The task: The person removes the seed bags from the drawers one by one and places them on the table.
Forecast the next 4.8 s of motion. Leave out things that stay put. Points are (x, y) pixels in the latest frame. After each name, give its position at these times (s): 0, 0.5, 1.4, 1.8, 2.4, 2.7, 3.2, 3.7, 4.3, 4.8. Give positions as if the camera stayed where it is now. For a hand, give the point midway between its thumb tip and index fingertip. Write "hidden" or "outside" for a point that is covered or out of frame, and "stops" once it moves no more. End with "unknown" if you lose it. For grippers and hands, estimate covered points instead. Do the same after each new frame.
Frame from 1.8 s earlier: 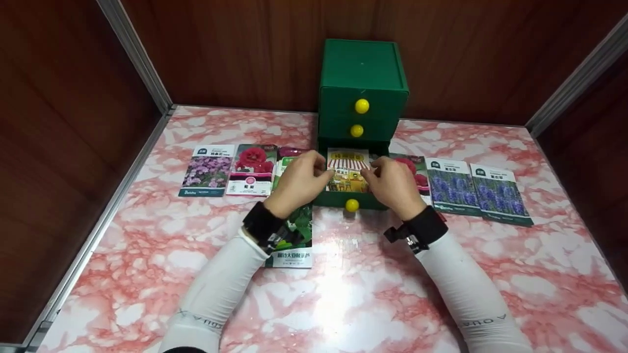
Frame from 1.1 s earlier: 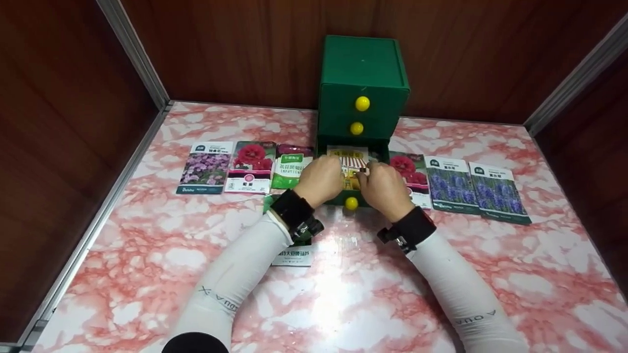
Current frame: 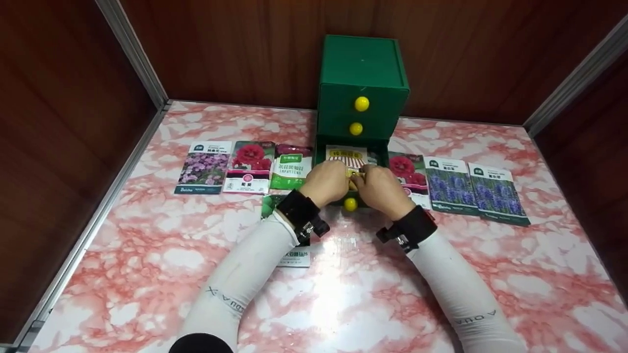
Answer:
yellow seed bag with red-striped awning picture: (346, 169) (346, 166) (345, 172) (337, 179) (319, 209) (312, 220) (307, 231) (313, 238) (329, 239) (334, 238)
left hand: (349, 177) (338, 169) (332, 166) (321, 169) (303, 192) (297, 204) (293, 212) (298, 221) (315, 220) (323, 223)
right hand: (362, 176) (365, 167) (371, 165) (362, 173) (345, 201) (339, 212) (335, 222) (338, 229) (356, 230) (361, 234)

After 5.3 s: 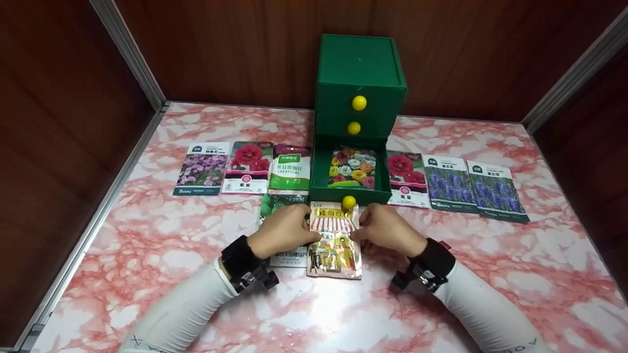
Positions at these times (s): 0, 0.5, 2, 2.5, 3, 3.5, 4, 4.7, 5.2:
seed bag with multicolored flowers: (352, 169) (352, 169) (352, 169) (351, 169) (351, 168) (351, 166) (349, 163) (360, 176) (371, 195)
left hand: (321, 224) (323, 224) (342, 170) (341, 180) (343, 180) (341, 174) (339, 156) (344, 172) (358, 191)
right hand: (363, 234) (362, 230) (372, 168) (370, 173) (368, 173) (366, 166) (371, 163) (383, 172) (398, 187)

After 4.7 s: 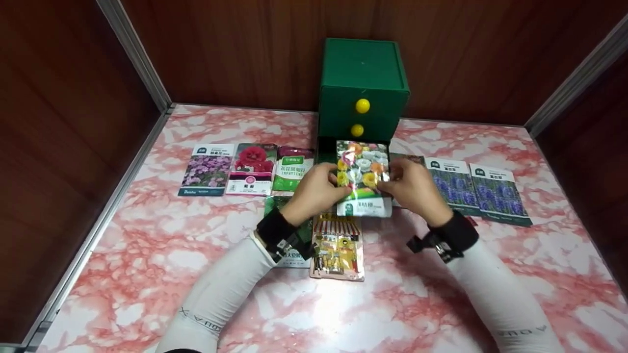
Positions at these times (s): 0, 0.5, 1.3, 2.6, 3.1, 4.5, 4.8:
seed bag with multicolored flowers: (363, 178) (374, 197) (386, 233) (391, 246) (391, 246) (388, 257) (388, 257)
left hand: (348, 174) (361, 193) (371, 228) (368, 249) (368, 235) (329, 111) (335, 97)
right hand: (386, 174) (401, 189) (410, 218) (414, 230) (414, 229) (360, 210) (356, 210)

